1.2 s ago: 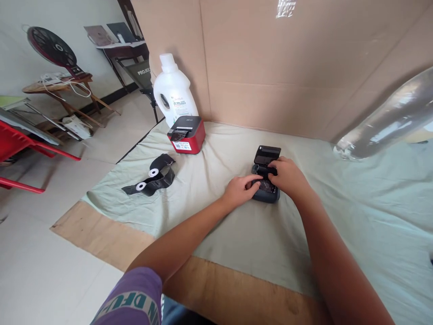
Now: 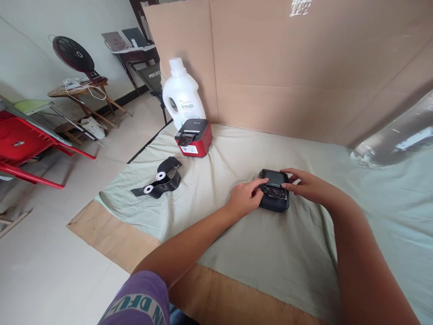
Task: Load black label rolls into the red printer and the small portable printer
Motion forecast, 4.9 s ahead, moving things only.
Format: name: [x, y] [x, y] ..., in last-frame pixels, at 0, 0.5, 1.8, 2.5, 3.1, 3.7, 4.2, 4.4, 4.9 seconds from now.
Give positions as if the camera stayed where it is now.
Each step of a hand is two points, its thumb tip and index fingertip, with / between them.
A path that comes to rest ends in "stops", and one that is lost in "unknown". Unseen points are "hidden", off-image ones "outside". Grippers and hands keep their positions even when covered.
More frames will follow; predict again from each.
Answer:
small dark portable printer: [274, 191] [272, 187] [408, 193] stops
red printer with black lid: [194, 138] [194, 138] [194, 138] [203, 139] [278, 188] [273, 187] stops
left hand: [258, 190]/[267, 180] [276, 206]/[261, 171] [302, 167]/[297, 166] [187, 134]/[194, 140] [261, 198]/[258, 174] [259, 196]/[253, 173] [257, 197]/[252, 173] [257, 197]/[258, 182] [257, 196]/[257, 185]
right hand: [282, 183]/[278, 173] [284, 183]/[284, 176] [377, 180]/[385, 160] unknown

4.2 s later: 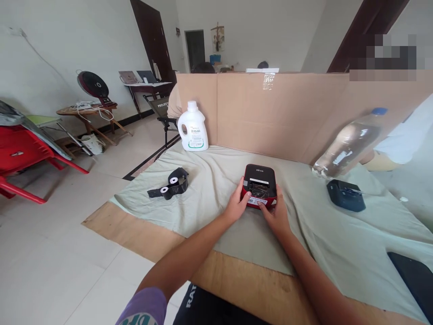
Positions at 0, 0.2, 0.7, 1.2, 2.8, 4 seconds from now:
black label roll with white core: hidden hidden hidden hidden [257, 182] [244, 160]
left hand: [249, 192]/[244, 178] [248, 193]/[249, 184] [248, 192]/[248, 186] [246, 185]/[243, 168] [246, 182]/[248, 171] [247, 182]/[250, 172]

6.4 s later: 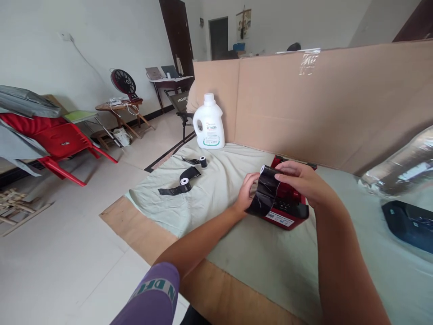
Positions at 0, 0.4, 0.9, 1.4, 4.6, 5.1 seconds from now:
red printer with black lid: [288, 204] [288, 204] [289, 198] [287, 199] [209, 150] [210, 153]
black label roll with white core: [268, 180] [285, 191] [284, 198] hidden hidden hidden
right hand: [274, 176]/[275, 171] [290, 190]/[282, 183] [295, 183]/[294, 191] [306, 186]/[303, 177] unknown

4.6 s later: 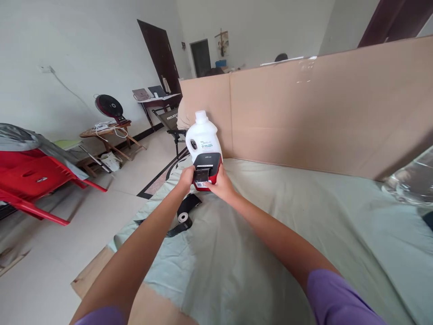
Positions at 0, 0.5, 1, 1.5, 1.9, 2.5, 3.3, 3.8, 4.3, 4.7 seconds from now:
small dark portable printer: [428, 220] [428, 220] outside [315, 208] [297, 212] [300, 220] stops
left hand: [197, 168]/[194, 171] [199, 180]/[200, 170] [325, 321]/[326, 284] [325, 323]/[326, 284] [322, 321]/[323, 286] [280, 209]/[273, 195] [283, 209]/[281, 212] [281, 208]/[280, 209] [283, 209]/[280, 210] [286, 210]/[280, 211]

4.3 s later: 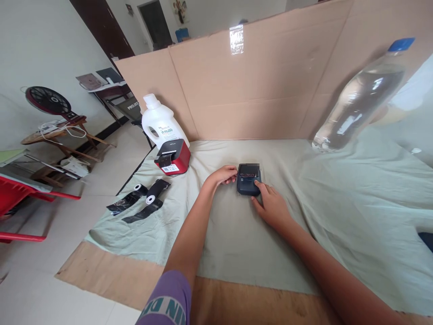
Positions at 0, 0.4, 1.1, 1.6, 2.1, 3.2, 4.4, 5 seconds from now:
thin black label roll: hidden hidden hidden hidden hidden hidden [246, 172] [235, 164]
left hand: [239, 174]/[235, 176] [240, 175]/[235, 176] [240, 176]/[236, 178] [235, 178]/[238, 175] [231, 182]/[238, 182] [243, 170]/[241, 158] [245, 170]/[249, 169] [237, 168]/[234, 163]

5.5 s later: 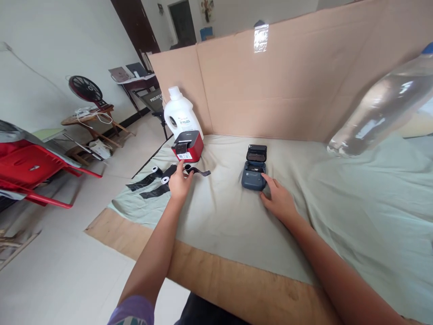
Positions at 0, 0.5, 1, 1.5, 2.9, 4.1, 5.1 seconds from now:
black label roll with white core: [156, 172] [156, 172] [156, 172] [156, 172] [244, 156] [253, 164] [253, 167]
left hand: [192, 171]/[185, 161] [187, 173]/[182, 164] [172, 182]/[169, 179] [171, 184]/[169, 178] [249, 163]/[249, 148] [260, 186]/[245, 189] [265, 192]/[249, 195]
right hand: [264, 192]/[262, 175] [262, 192]/[263, 175] [262, 191]/[263, 175] [262, 191]/[263, 174] [250, 159]/[245, 152] [258, 164]/[253, 160] [262, 163]/[262, 156]

